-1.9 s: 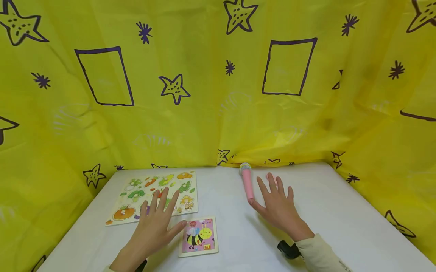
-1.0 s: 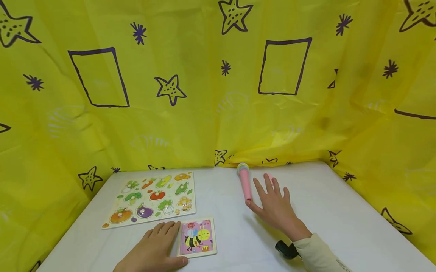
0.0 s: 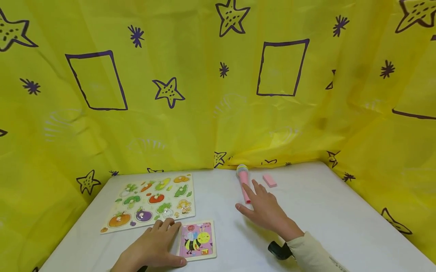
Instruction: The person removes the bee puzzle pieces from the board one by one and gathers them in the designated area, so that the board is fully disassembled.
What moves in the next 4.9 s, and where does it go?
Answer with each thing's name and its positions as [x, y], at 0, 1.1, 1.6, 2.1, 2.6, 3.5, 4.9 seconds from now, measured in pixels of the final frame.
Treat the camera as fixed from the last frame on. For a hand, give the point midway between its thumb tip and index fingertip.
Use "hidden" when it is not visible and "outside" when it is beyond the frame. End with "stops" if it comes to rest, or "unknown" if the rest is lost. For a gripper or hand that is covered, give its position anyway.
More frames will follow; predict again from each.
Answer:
right hand: [243, 196] [194, 223] [187, 235] [185, 239] [186, 240] [188, 238] [189, 231]

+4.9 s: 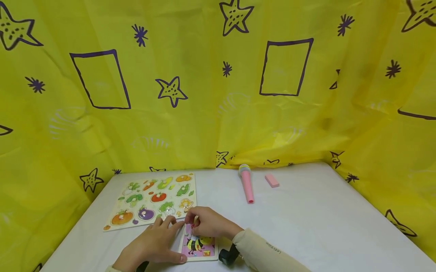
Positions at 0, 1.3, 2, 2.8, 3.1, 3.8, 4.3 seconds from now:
pink jigsaw corner piece with red flower: [189, 229] [189, 228] [192, 226] [246, 214] [264, 207] [272, 209] [271, 210]
right hand: [191, 230] [192, 227] [195, 224] [249, 209] [267, 203] [274, 206] [274, 207]

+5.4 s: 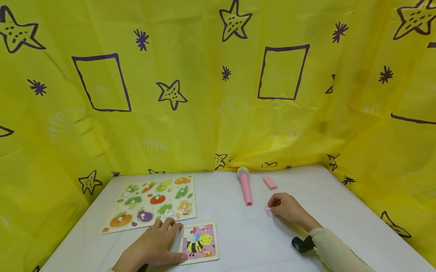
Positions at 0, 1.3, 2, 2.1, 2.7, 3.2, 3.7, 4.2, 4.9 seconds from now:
right hand: [273, 210] [235, 215] [199, 234] [200, 235] [199, 235] [199, 236] [199, 235] [201, 231] [200, 228]

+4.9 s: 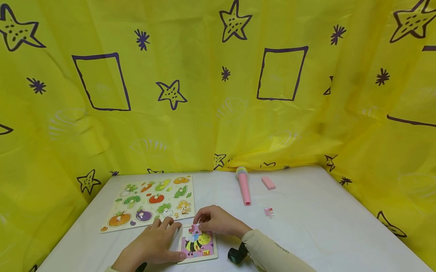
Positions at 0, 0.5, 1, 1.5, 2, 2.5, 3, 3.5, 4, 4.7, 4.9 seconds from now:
pink jigsaw edge piece: [196, 228] [196, 227] [209, 222] [249, 208] [280, 206] [281, 211] stops
right hand: [199, 228] [200, 226] [213, 220] [253, 207] [284, 205] [285, 208] [285, 209] [285, 210] [285, 209] [252, 206] [235, 210]

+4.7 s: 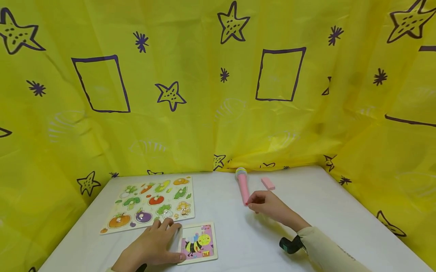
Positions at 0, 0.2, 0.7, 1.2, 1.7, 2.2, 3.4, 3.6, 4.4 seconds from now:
right hand: [251, 207] [235, 210] [209, 230] [206, 236] [207, 237] [208, 237] [206, 233] stops

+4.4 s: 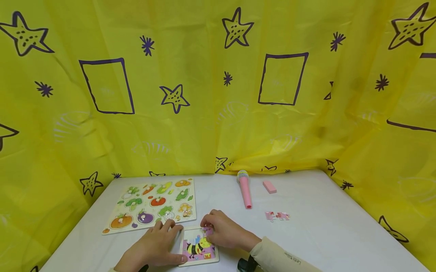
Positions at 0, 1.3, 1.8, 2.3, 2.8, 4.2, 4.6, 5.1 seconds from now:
pink and yellow jigsaw corner piece: [207, 230] [207, 230] [219, 227] [244, 221] [271, 214] [296, 214] stops
right hand: [207, 235] [208, 229] [220, 224] [246, 217] [273, 211] [297, 210] stops

